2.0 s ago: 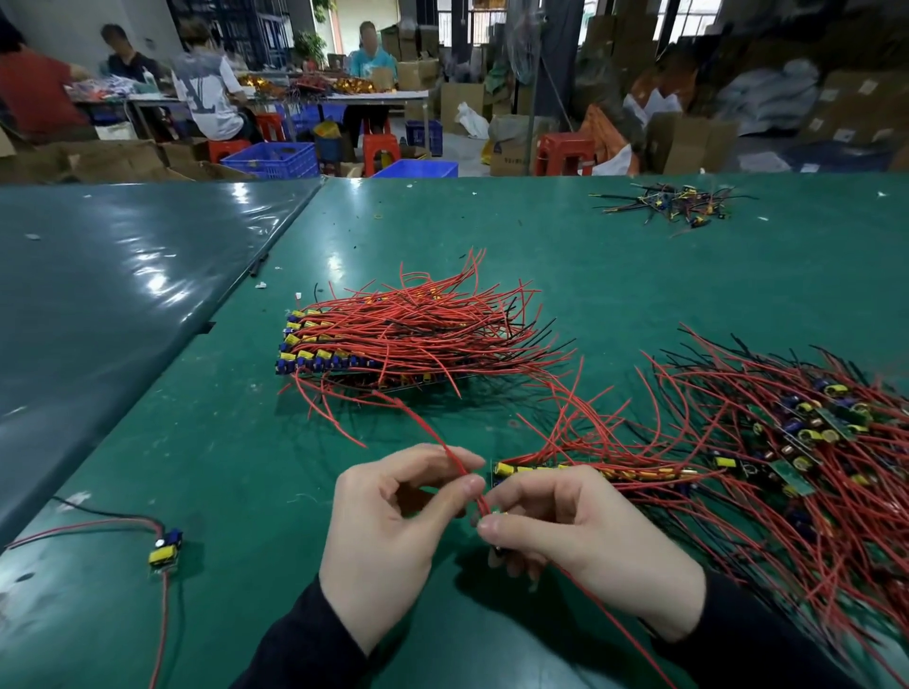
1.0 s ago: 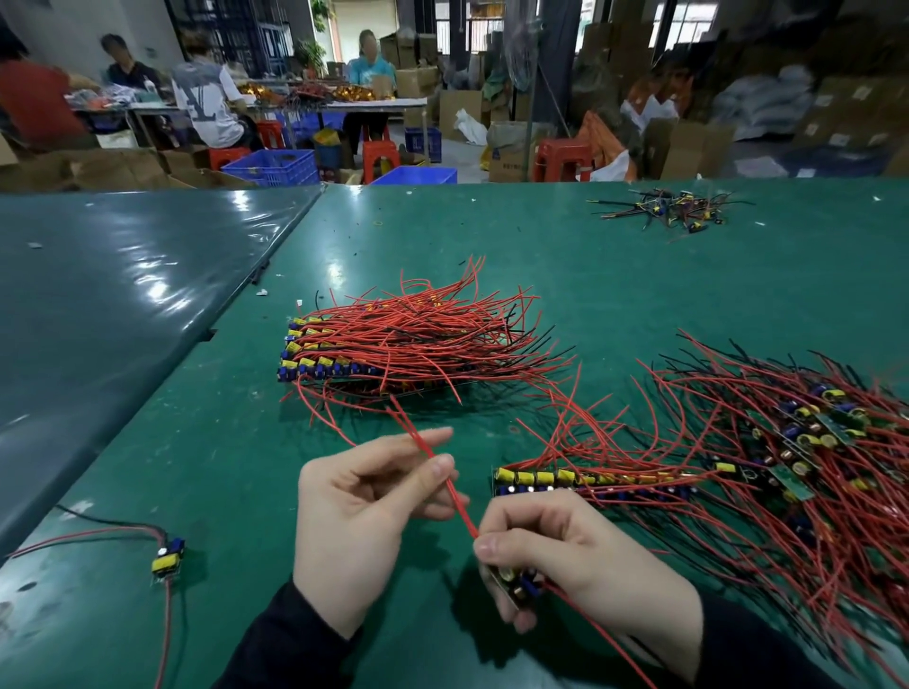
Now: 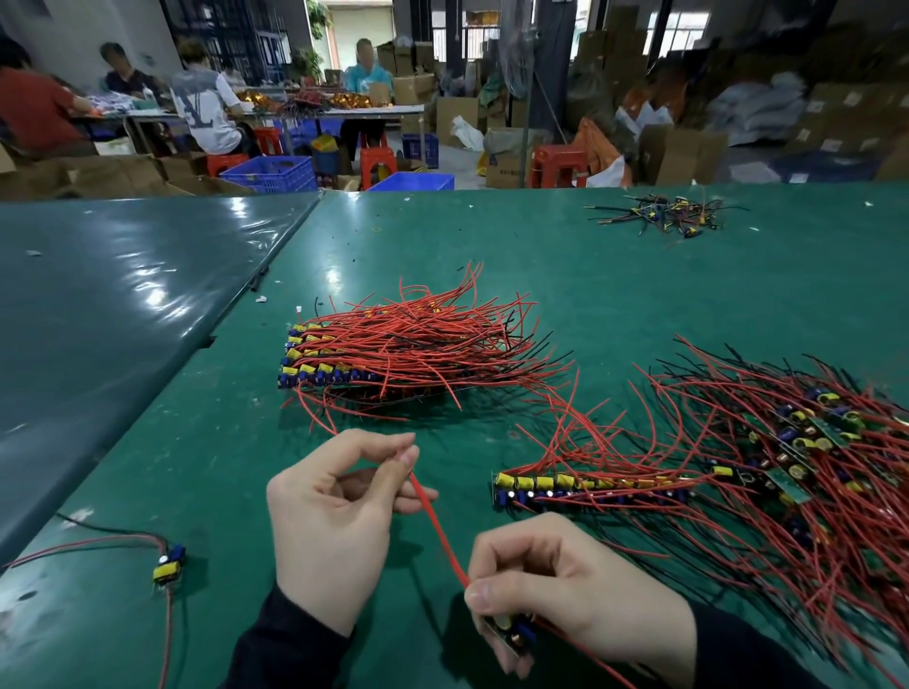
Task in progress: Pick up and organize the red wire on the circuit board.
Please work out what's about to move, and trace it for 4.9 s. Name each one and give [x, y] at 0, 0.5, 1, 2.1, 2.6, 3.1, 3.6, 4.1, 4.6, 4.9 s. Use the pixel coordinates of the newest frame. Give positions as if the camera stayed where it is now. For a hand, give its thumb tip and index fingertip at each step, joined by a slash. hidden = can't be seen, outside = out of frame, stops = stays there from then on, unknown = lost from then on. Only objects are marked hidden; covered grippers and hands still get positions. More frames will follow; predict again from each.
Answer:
small circuit board with red and black wires: [511, 629] [511, 621] [548, 446] [475, 459] [495, 507] [495, 544] [510, 553] [510, 571] [506, 595] [509, 600]
left hand: [413, 448]/[416, 449] [378, 429]/[390, 448] [460, 460]/[506, 487] [439, 461]/[455, 457] [487, 482]/[483, 492] [492, 493]/[492, 511] [487, 498]/[498, 494] [453, 483]/[465, 471] [429, 463]/[438, 457] [407, 447]/[406, 422]
right hand: [457, 583]/[482, 608] [464, 580]/[480, 605] [556, 434]/[558, 428] [493, 507]/[501, 477] [472, 519]/[480, 545] [478, 547]/[489, 580] [479, 514]/[475, 553] [473, 533]/[475, 578] [464, 553]/[470, 600] [465, 559]/[475, 606]

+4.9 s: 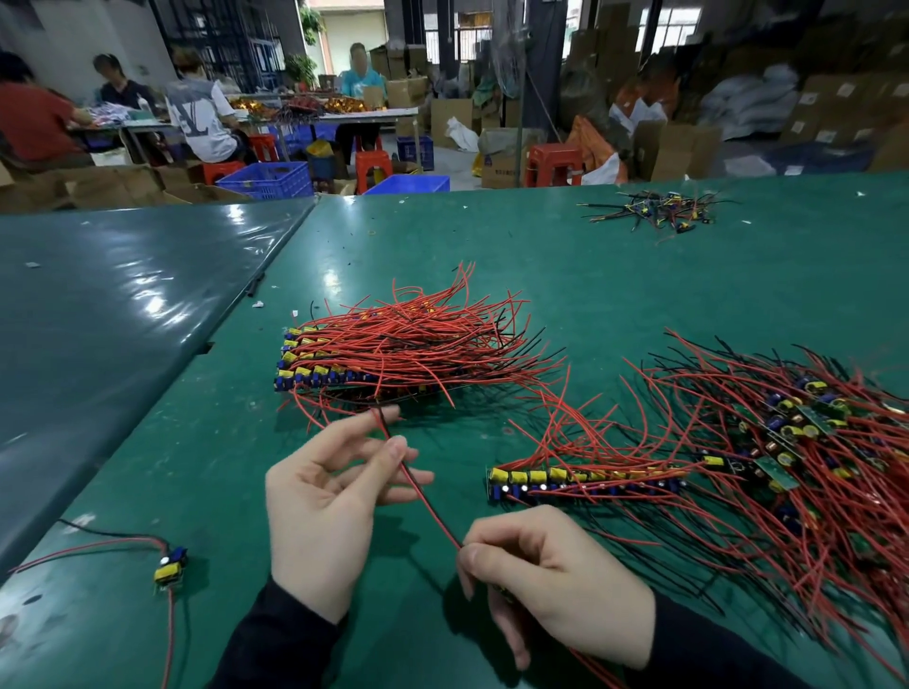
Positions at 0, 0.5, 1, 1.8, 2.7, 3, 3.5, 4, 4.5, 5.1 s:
small circuit board with red and black wires: [500, 590] [500, 569] [519, 531] hidden hidden hidden hidden hidden hidden hidden
small circuit board with red and black wires: [498, 484] [498, 484] [498, 484] [498, 484] [481, 486] [483, 488] [467, 478] [448, 457] [498, 557] [477, 494]
small circuit board with red and black wires: [518, 484] [518, 484] [518, 484] [518, 484] [502, 488] [505, 492] [502, 489] [499, 499] stops
strip of joined circuit boards with wires: [588, 483] [588, 483] [588, 483] [588, 483] [556, 486] [561, 492] [571, 488] [585, 498] stops
left hand: [399, 444]/[397, 418] [360, 419]/[365, 426] [356, 415]/[372, 419] [472, 489]/[478, 466] [491, 484]/[474, 447] [487, 484]/[481, 499] [476, 470]/[480, 484] [458, 486]/[461, 454] [507, 572]/[517, 527] [485, 470]/[495, 471]
right hand: [457, 551]/[467, 596] [459, 535]/[452, 556] [545, 605]/[541, 586] [842, 398]/[875, 422] [491, 501]/[500, 480] [498, 501]/[505, 486] [500, 505]/[498, 477] [542, 430]/[520, 449] [488, 482]/[463, 458] [462, 505]/[468, 516]

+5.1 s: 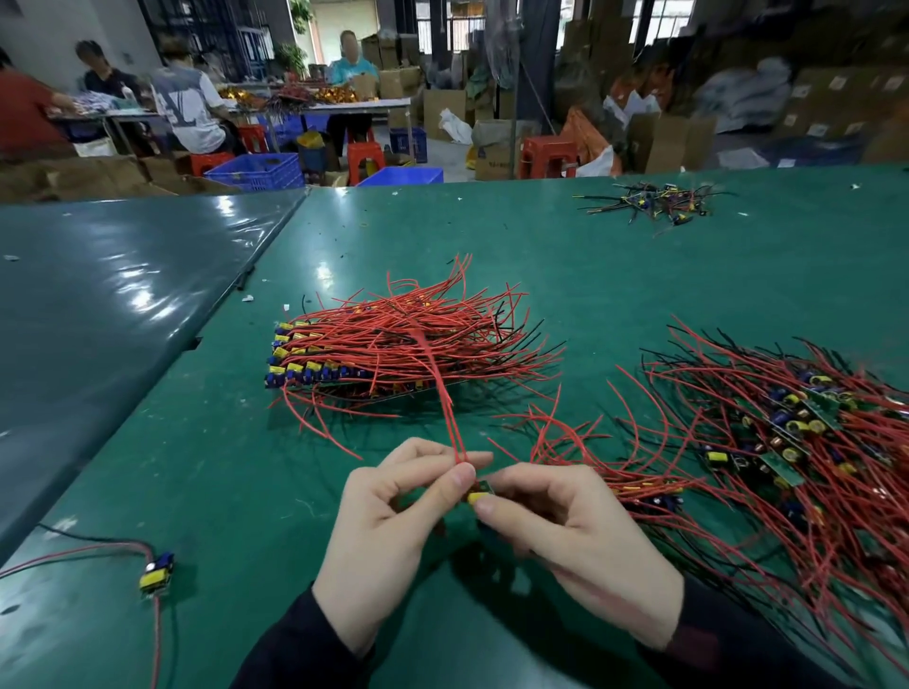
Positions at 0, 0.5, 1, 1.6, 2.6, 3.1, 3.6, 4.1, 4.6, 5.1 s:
small circuit board with red and black wires: [479, 497] [480, 556] [487, 543] [508, 581] [508, 630] [509, 640] [518, 655] [502, 601] [524, 456] [501, 492]
left hand: [486, 473]/[497, 473] [495, 526]/[497, 499] [482, 497]/[496, 510] [477, 503]/[485, 501] [429, 461]/[437, 453] [407, 444]/[417, 437] [400, 441]/[416, 436] [388, 422]/[421, 417] [455, 452]/[511, 499] [485, 480]/[485, 457]
right hand: [463, 509]/[469, 520] [461, 537]/[457, 566] [456, 533]/[445, 549] [470, 539]/[507, 583] [460, 586]/[497, 623] [453, 598]/[492, 639] [457, 610]/[497, 650] [450, 549]/[450, 596] [529, 449]/[520, 435] [461, 531]/[477, 465]

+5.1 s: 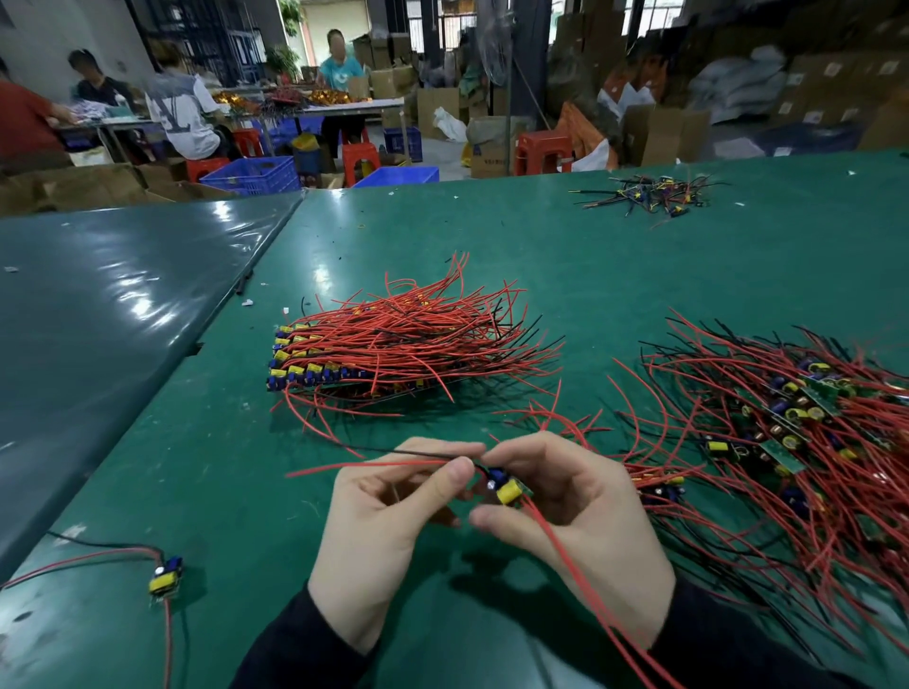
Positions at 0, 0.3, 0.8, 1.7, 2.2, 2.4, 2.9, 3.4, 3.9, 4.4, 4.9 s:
small circuit board with red and black wires: [504, 487] [496, 509] [489, 513] [514, 507] [512, 524] [514, 518] [516, 535] [521, 526] [504, 557] [500, 572] [495, 588]
left hand: [488, 475]/[487, 453] [468, 474]/[484, 473] [464, 470]/[469, 492] [480, 473]/[490, 485] [481, 494]/[493, 505] [481, 493]/[490, 501] [501, 514]/[485, 498] [468, 476]/[472, 495] [430, 460]/[441, 471] [407, 438]/[410, 449] [392, 435]/[393, 418]
right hand: [466, 526]/[479, 461] [467, 499]/[458, 493] [465, 525]/[455, 512] [481, 498]/[489, 519] [475, 518]/[485, 533] [473, 514]/[477, 536] [482, 506]/[485, 537] [478, 511]/[487, 536] [461, 539]/[478, 564] [465, 544]/[478, 566] [458, 566]/[474, 594]

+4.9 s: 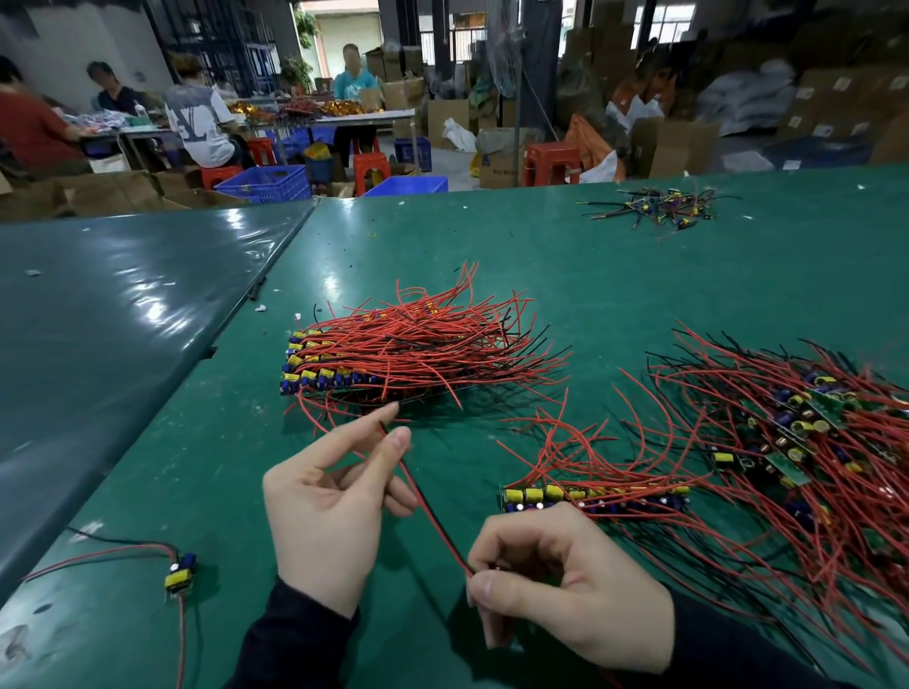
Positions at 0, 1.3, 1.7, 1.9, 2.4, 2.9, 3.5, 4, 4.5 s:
small circuit board with red and black wires: [500, 590] [527, 501] hidden hidden hidden hidden hidden hidden hidden
small circuit board with red and black wires: [511, 500] [511, 500] [511, 500] [511, 500] [511, 500] [469, 475] [482, 486] [488, 501] [484, 493]
strip of joined circuit boards with wires: [596, 500] [596, 500] [596, 500] [596, 500] [591, 502] [543, 475] [558, 487] [564, 498] [565, 494]
left hand: [401, 437]/[402, 421] [330, 407]/[348, 388] [387, 428]/[414, 425] [491, 476]/[473, 497] [466, 468]/[474, 501] [479, 485]/[473, 482] [487, 495]/[488, 487] [484, 514]/[492, 504] [484, 503]/[489, 491]
right hand: [465, 566]/[480, 594] [509, 520]/[528, 492] [829, 365]/[845, 376] unknown

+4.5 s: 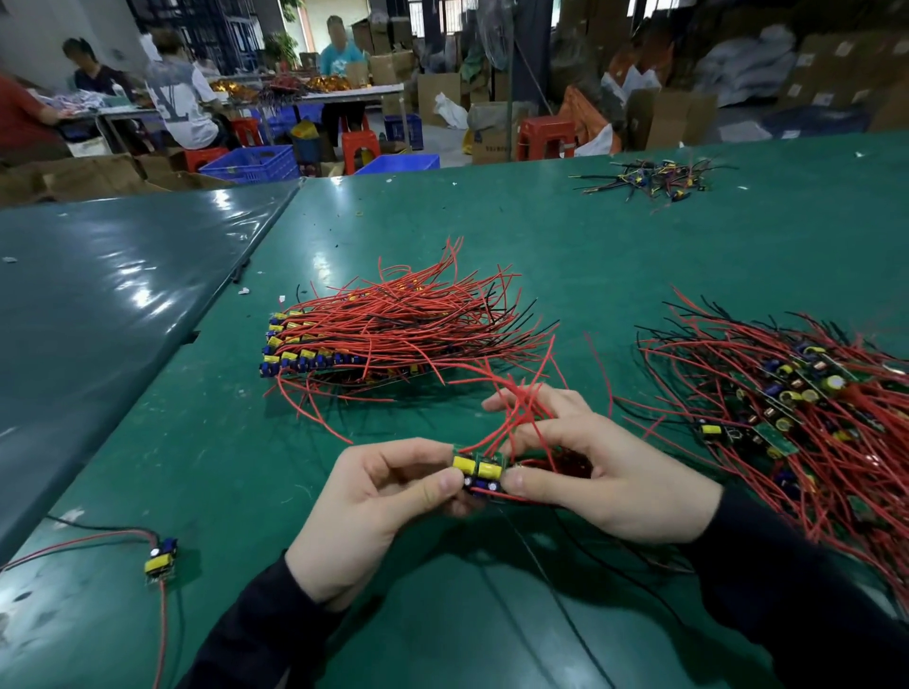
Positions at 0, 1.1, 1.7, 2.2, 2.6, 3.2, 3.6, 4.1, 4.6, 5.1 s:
small circuit board with red and black wires: [464, 472] [471, 471] [473, 486] [450, 455] [345, 382] [470, 470] [478, 478] [472, 494] [467, 503] [465, 511]
strip of joined circuit boards with wires: [545, 470] [541, 468] [541, 474] [568, 438] [562, 452] [557, 444] stops
left hand: [463, 482]/[469, 469] [473, 478]/[474, 481] [467, 488]/[476, 490] [453, 463]/[449, 461] [343, 398]/[354, 387] [464, 484]/[470, 475] [462, 494]/[496, 444] [482, 480]/[471, 478] [470, 484]/[477, 476] [455, 483]/[459, 469]
right hand: [495, 487]/[492, 476] [473, 485]/[495, 479] [484, 495]/[483, 489] [506, 456]/[525, 454] [510, 446]/[505, 404] [492, 462]/[489, 499] [457, 473]/[478, 533] [449, 493]/[476, 561] [443, 504]/[481, 562] [444, 510]/[481, 567]

